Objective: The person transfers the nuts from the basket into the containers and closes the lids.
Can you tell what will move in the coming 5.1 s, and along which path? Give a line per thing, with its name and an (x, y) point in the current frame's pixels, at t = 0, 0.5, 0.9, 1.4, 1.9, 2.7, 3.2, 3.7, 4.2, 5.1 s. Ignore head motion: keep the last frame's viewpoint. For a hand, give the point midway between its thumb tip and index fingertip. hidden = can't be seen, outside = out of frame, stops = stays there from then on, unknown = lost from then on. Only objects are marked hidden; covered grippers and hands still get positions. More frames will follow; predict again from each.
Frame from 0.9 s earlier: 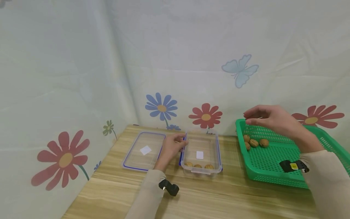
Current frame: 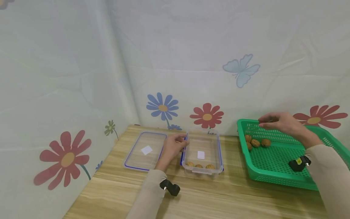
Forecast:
brown walnut: (266, 143) (266, 143) (266, 143) (266, 143) (266, 144) (265, 139) (261, 128) (253, 123) (240, 125) (211, 137)
right hand: (253, 123) (257, 129) (259, 132) (260, 137) (259, 142) (260, 136) (255, 126) (249, 121) (237, 124) (209, 135)

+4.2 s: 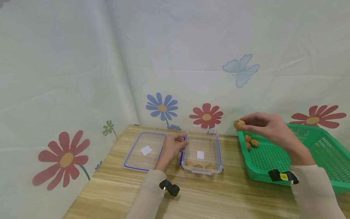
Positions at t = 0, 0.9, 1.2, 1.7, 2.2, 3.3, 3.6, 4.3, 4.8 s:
brown walnut: (240, 125) (210, 137) (205, 142) (197, 150) (192, 156) (190, 160) stops
right hand: (237, 125) (209, 136) (203, 140) (194, 147) (189, 153) (186, 158) (186, 157) (197, 146) (216, 132)

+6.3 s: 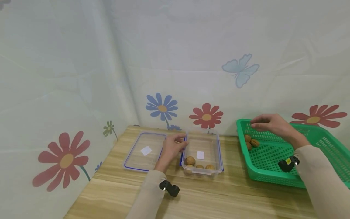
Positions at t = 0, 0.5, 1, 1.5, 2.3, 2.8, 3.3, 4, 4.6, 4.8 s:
brown walnut: (255, 143) (255, 143) (255, 143) (255, 143) (255, 141) (255, 132) (249, 125) (229, 134) (213, 144) (210, 146)
right hand: (246, 124) (248, 130) (250, 135) (250, 140) (250, 136) (249, 129) (243, 123) (224, 134) (209, 142) (206, 144)

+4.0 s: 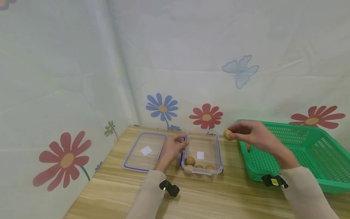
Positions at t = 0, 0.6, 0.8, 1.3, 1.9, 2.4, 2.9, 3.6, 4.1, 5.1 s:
brown walnut: (229, 134) (213, 144) (210, 146) (203, 154) (200, 159) (199, 160) (199, 161) (202, 160) stops
right hand: (224, 134) (209, 142) (206, 145) (198, 152) (195, 157) (195, 157) (195, 157) (196, 155) (203, 146) (232, 126)

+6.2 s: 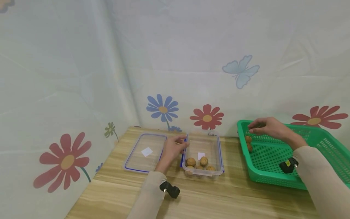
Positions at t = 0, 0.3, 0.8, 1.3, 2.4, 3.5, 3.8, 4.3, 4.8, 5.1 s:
brown walnut: (249, 148) (249, 148) (249, 148) (250, 147) (250, 147) (249, 129) (244, 131) (228, 142) (215, 153) (213, 156)
right hand: (244, 129) (244, 133) (245, 139) (243, 142) (244, 144) (245, 127) (240, 130) (225, 142) (211, 151) (208, 154)

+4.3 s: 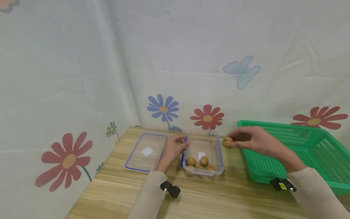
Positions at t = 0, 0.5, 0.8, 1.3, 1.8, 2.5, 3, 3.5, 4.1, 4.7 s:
brown walnut: (228, 142) (215, 153) (213, 156) (213, 156) (214, 158) stops
right hand: (225, 142) (211, 151) (208, 154) (208, 155) (208, 156) (211, 151) (222, 138) (231, 129) (239, 125) (242, 130)

